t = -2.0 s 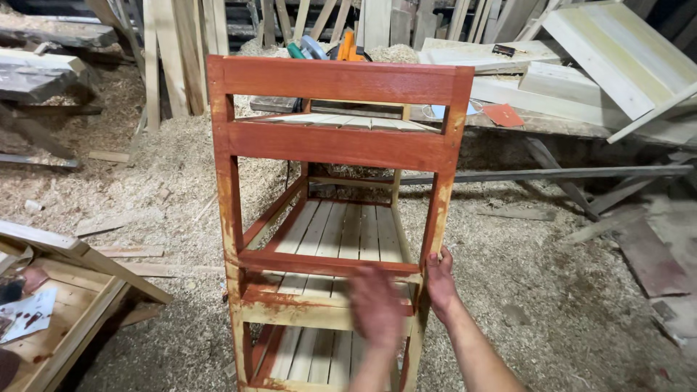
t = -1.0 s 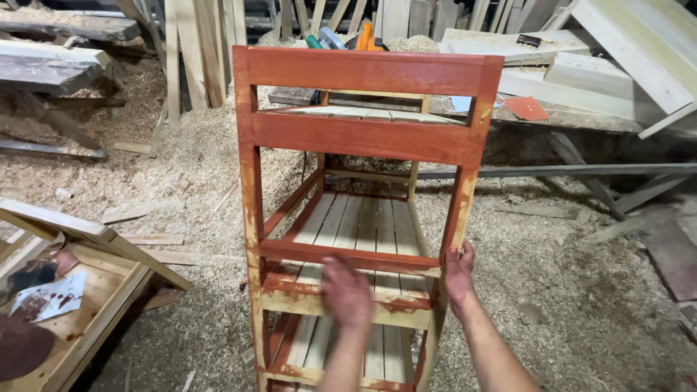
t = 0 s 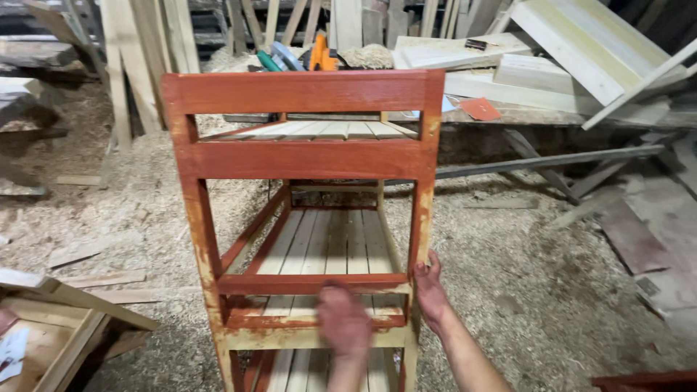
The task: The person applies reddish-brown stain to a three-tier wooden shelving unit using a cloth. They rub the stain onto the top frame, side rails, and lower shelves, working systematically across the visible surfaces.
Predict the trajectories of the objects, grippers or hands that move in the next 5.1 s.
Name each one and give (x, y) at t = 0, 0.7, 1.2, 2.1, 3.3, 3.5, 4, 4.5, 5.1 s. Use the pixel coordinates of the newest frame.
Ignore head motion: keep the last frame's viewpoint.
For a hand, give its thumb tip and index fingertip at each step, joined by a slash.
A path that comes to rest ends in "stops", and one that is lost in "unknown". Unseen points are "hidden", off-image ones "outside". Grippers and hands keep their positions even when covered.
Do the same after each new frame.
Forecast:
reddish-brown stained cloth: (340, 301) (318, 293) (354, 297) (380, 285) (249, 313) (272, 300) (388, 288) (392, 305) (387, 353)
left hand: (351, 299)/(336, 284) (332, 304)/(324, 295) (368, 305)/(366, 319) (400, 313)/(401, 286) (219, 282)/(199, 279) (259, 277)/(250, 288) (415, 310)/(403, 290) (408, 326)/(397, 293) (410, 368)/(413, 348)
right hand: (421, 259)/(431, 247) (409, 290)/(421, 274) (409, 287)/(411, 283) (410, 295)/(410, 292) (409, 294)/(410, 297) (410, 294)/(410, 300) (412, 302)/(404, 293) (412, 308)/(405, 295) (418, 338)/(410, 330)

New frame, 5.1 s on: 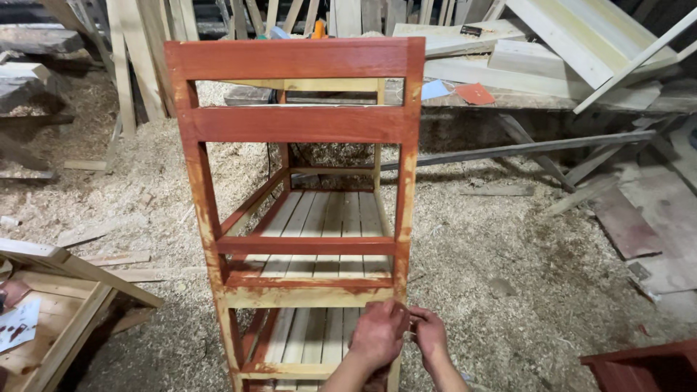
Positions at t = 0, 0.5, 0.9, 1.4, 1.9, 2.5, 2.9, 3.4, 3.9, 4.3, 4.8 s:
reddish-brown stained cloth: (379, 320) (354, 299) (309, 293) (273, 294) (352, 307) (250, 291) (376, 286) (245, 295) (350, 294) (356, 304) (235, 309)
left hand: (400, 334)/(404, 316) (387, 299)/(389, 271) (327, 301)/(324, 286) (298, 288)/(297, 281) (392, 297)/(387, 283) (277, 287)/(275, 273) (403, 296)/(394, 285) (272, 298)/(273, 283) (369, 300)/(365, 273) (372, 314)/(374, 311) (232, 285)/(219, 291)
right hand: (411, 310)/(403, 302) (403, 286)/(414, 279) (404, 284)/(413, 285) (398, 283)/(407, 287) (402, 282)/(410, 285) (401, 280)/(411, 282) (403, 281)/(411, 282) (403, 283)/(407, 284) (405, 285)/(409, 287) (410, 283)/(409, 284) (414, 286)/(417, 289)

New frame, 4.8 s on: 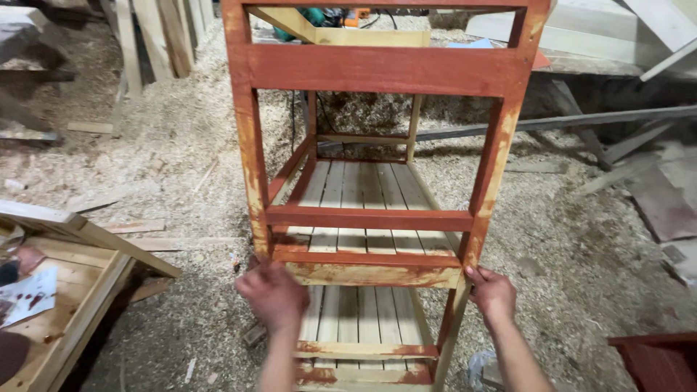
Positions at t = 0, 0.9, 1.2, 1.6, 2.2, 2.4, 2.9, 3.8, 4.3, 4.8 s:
reddish-brown stained cloth: (274, 285) (272, 263) (247, 275) (270, 273) (427, 268) (338, 280) (324, 288) (293, 285) (288, 284) (414, 281)
left hand: (272, 260)/(255, 265) (270, 256)/(239, 263) (234, 279)/(219, 279) (271, 259)/(261, 272) (436, 273)/(427, 263) (330, 267)/(304, 261) (323, 266)/(296, 274) (283, 261)/(262, 256) (267, 268)/(247, 274) (431, 275)/(413, 271)

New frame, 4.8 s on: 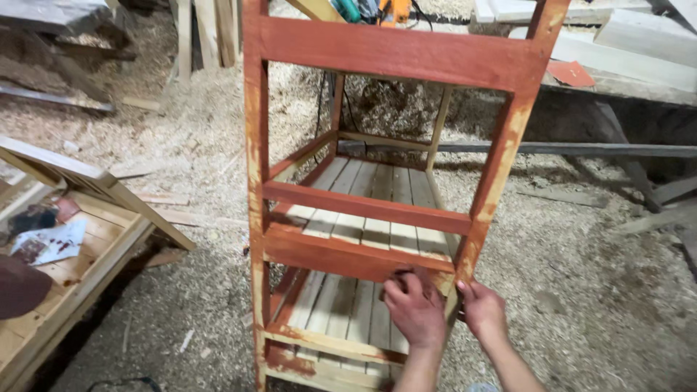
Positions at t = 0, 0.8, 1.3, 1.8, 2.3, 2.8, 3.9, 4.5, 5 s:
reddish-brown stained cloth: (405, 283) (313, 276) (312, 285) (314, 274) (339, 279) (307, 273) (317, 282) (422, 301) (432, 292)
left hand: (424, 280)/(405, 272) (289, 243)/(267, 247) (290, 252)/(267, 254) (315, 249)/(306, 264) (329, 252)/(330, 259) (296, 239)/(285, 254) (313, 260)/(291, 259) (444, 311)/(436, 298) (449, 297)/(438, 284)
right hand: (459, 281)/(455, 286) (456, 284)/(453, 286) (456, 285)/(451, 291) (453, 288)/(447, 294) (452, 285)/(447, 285) (448, 288)/(442, 297) (451, 286)/(442, 283) (450, 271)/(439, 290) (449, 267)/(435, 276)

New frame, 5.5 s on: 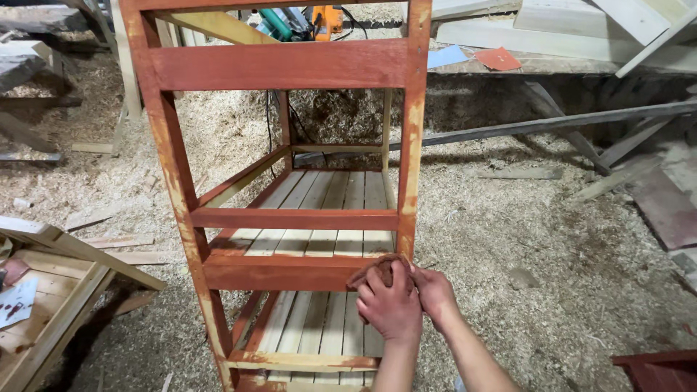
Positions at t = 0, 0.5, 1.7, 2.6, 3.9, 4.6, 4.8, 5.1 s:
reddish-brown stained cloth: (377, 272) (246, 290) (314, 288) (288, 283) (220, 266) (350, 270) (263, 275) (215, 289)
left hand: (404, 281)/(393, 264) (240, 285)/(230, 261) (311, 290)/(299, 264) (301, 295)/(304, 268) (239, 263)/(246, 255) (377, 270)/(374, 261) (295, 268)/(295, 255) (227, 294)/(229, 266)
right hand: (411, 264)/(401, 270) (414, 269)/(407, 275) (419, 270)/(414, 276) (410, 286)/(424, 270) (411, 265)/(420, 256) (410, 264)/(419, 255) (412, 261)/(422, 254) (414, 260)/(426, 254)

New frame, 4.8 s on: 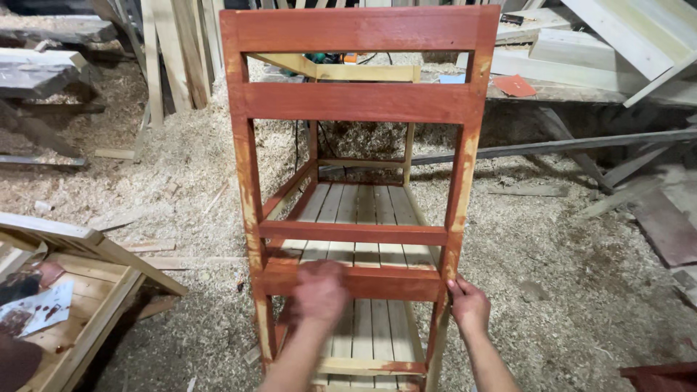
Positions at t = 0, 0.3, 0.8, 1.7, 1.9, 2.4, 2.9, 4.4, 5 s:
reddish-brown stained cloth: (314, 283) (269, 295) (325, 367) (393, 370) (392, 375) (319, 366) (356, 366) (289, 366) (288, 363)
left hand: (343, 277)/(342, 265) (281, 300)/(282, 274) (316, 332)/(312, 314) (424, 369)/(419, 357) (422, 367)/(417, 359) (338, 371)/(336, 361) (365, 350)/(364, 358) (315, 379)/(304, 354) (302, 376)/(293, 351)
right hand: (446, 273)/(454, 267) (449, 272)/(458, 266) (444, 324)/(443, 315) (434, 342)/(430, 342) (435, 343)/(431, 343) (441, 345)/(439, 344) stops

